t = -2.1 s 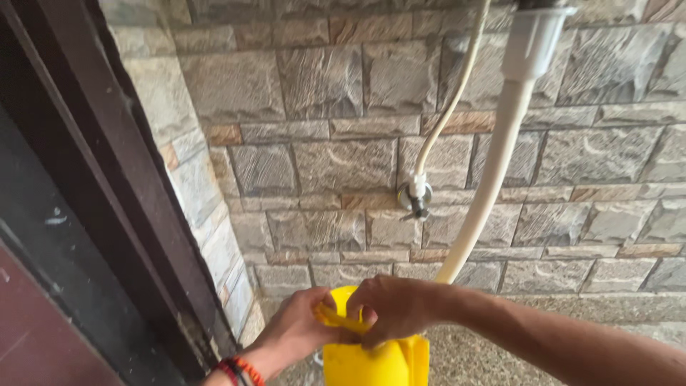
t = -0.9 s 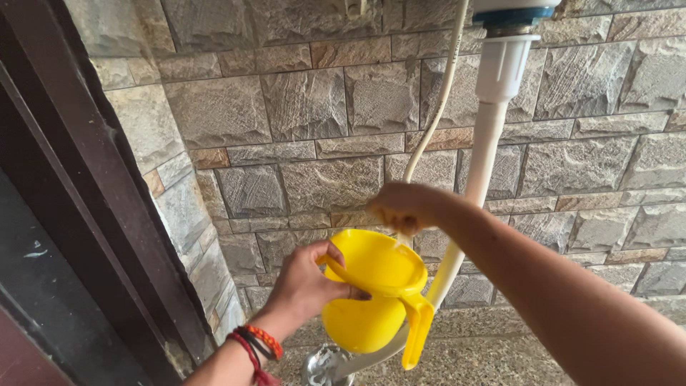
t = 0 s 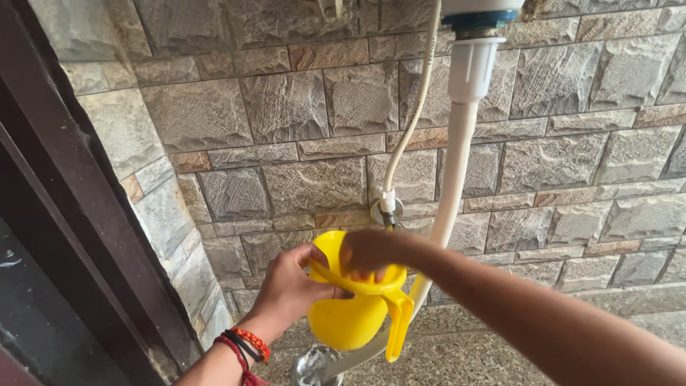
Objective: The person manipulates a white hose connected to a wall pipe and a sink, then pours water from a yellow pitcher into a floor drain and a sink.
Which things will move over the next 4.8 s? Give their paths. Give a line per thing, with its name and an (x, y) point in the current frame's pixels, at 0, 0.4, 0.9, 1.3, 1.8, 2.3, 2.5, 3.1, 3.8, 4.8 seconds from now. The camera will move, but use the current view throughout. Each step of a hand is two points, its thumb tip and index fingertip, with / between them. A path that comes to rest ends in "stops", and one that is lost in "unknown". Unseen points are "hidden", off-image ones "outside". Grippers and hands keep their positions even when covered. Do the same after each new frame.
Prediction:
yellow plastic pitcher: (354, 292) (355, 296) (351, 288) (350, 208) (355, 196) (352, 223) (344, 231) (362, 252) (362, 258) (337, 252)
left hand: (348, 296)/(327, 273) (350, 307)/(329, 281) (344, 304)/(326, 274) (346, 208)/(323, 184) (364, 196)/(332, 170) (348, 222)/(324, 194) (341, 225)/(317, 200) (354, 258)/(337, 229) (353, 257)/(334, 231) (322, 230)/(306, 209)
right hand: (349, 272)/(347, 275) (346, 306)/(347, 303) (335, 306)/(341, 307) (338, 189)/(351, 191) (407, 116)/(416, 117) (394, 154)/(397, 156) (383, 167)/(382, 168) (350, 261)/(342, 249) (340, 234)/(353, 245) (345, 242)/(339, 221)

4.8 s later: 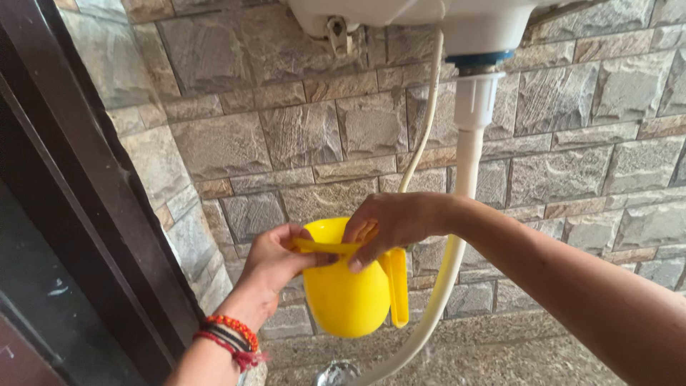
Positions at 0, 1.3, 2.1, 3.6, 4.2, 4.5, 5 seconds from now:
yellow plastic pitcher: (346, 279) (359, 225) (363, 221) (407, 270) (381, 257) (383, 264) (391, 338)
left hand: (331, 259)/(316, 240) (317, 230)/(323, 228) (317, 225)/(308, 217) (380, 288)/(394, 285) (444, 301)/(439, 278) (447, 312)/(442, 290) (401, 354)/(404, 343)
right hand: (354, 270)/(347, 250) (377, 176)/(372, 175) (386, 169)/(382, 174) (406, 192)/(404, 203) (403, 179)/(398, 191) (401, 189)/(391, 192) (377, 283)/(366, 276)

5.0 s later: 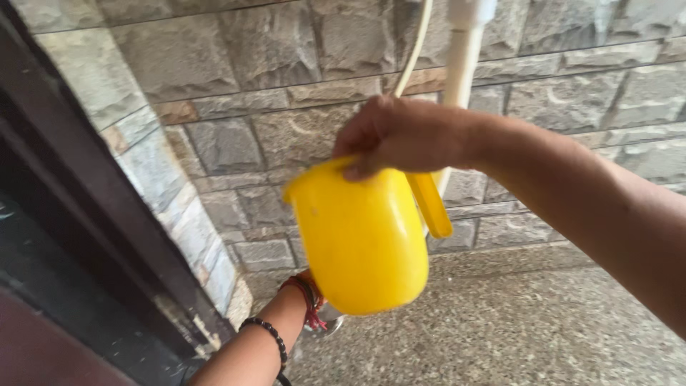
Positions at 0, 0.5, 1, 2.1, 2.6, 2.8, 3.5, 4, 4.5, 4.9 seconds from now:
yellow plastic pitcher: (359, 234) (372, 291) (367, 291) (309, 287) (291, 283) (285, 278) (286, 264) (295, 289) (313, 347) (335, 377)
left hand: (374, 253)/(379, 245) (325, 290)/(325, 294) (320, 283)/(321, 293) (288, 291)/(293, 296) (278, 295)/(281, 297) (270, 278)/(288, 278) (269, 269)/(277, 273) (265, 249)/(291, 257) (281, 277)/(289, 292) (322, 330)/(312, 339)
right hand: (348, 177)/(338, 172) (333, 260)/(328, 257) (323, 277)/(313, 274) (298, 234)/(294, 229) (293, 225)/(293, 226) (289, 220)/(287, 221) (302, 205)/(296, 210) (312, 229)/(311, 242) (334, 276)/(337, 289) (362, 329)/(361, 326)

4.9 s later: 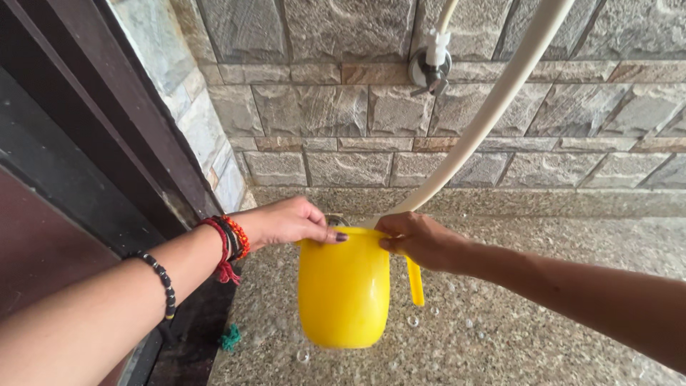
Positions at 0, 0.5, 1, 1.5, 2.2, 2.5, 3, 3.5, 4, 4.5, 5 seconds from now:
yellow plastic pitcher: (344, 286) (339, 293) (343, 309) (336, 307) (316, 296) (306, 297) (307, 303) (345, 318) (355, 303) (356, 302) (327, 270)
small green scrubber: (229, 339) (229, 339) (229, 339) (229, 339) (229, 339) (229, 339) (229, 339) (257, 305) (278, 280) (294, 260) (286, 256)
left hand: (336, 239)/(323, 248) (343, 244)/(323, 254) (352, 257)/(330, 269) (341, 257)/(320, 270) (317, 246)/(297, 260) (309, 246)/(288, 260) (300, 249)/(290, 263) (250, 328)/(254, 319) (284, 290)/(280, 283) (305, 266)/(308, 262) (298, 255)/(295, 252)
right hand: (378, 244)/(375, 242) (446, 262)/(443, 257) (487, 311)/(520, 291) (431, 319)/(465, 295) (369, 359)/(365, 318) (366, 367)/(339, 333) (329, 232)/(327, 257) (311, 280)/(327, 279) (316, 285)/(317, 279) (321, 303)/(323, 285) (319, 295)/(315, 284)

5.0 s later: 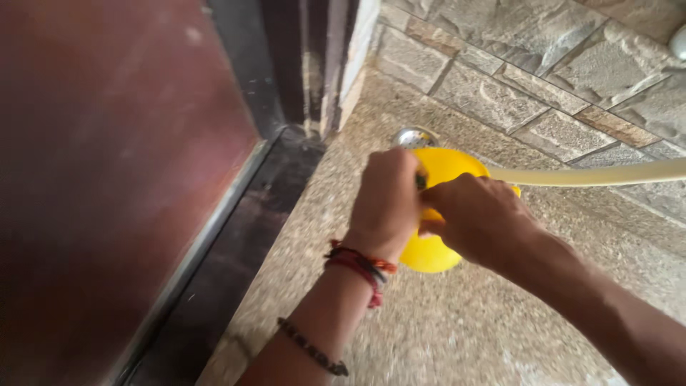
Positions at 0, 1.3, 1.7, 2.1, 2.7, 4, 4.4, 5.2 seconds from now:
yellow plastic pitcher: (442, 209) hidden hidden outside outside outside outside outside
small green scrubber: (421, 181) hidden hidden hidden hidden hidden hidden outside

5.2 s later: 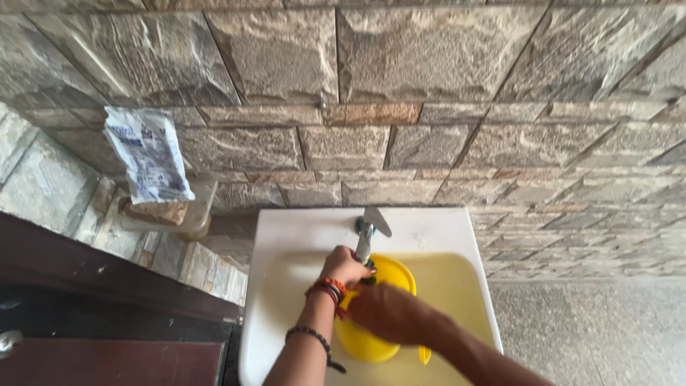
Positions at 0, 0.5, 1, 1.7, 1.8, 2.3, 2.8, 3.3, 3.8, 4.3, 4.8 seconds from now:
yellow plastic pitcher: (375, 309) (369, 320) (371, 314) (378, 307) (386, 302) (383, 287) (386, 292) (387, 294) (378, 307) (400, 315) (428, 260)
small green scrubber: (369, 273) (354, 266) (358, 270) (350, 275) (345, 271) (235, 214) (189, 207) (184, 209) stops
left hand: (373, 271)/(358, 267) (351, 262)/(348, 263) (348, 271)/(357, 263) (345, 265)/(347, 262) (340, 259)/(342, 257) (239, 208)/(248, 204) (197, 206)/(191, 191) (206, 212)/(208, 198) (235, 212)/(238, 200) (354, 237)/(352, 211) (369, 232)/(363, 244)
right hand: (371, 321)/(374, 317) (353, 280)/(356, 280) (362, 270)/(357, 267) (365, 277)/(360, 275) (358, 286)/(356, 287) (370, 322)/(364, 302) (369, 328)/(367, 309) (382, 317)/(377, 315) (390, 313)/(374, 313) (410, 329)/(391, 313) (439, 258)/(395, 262)

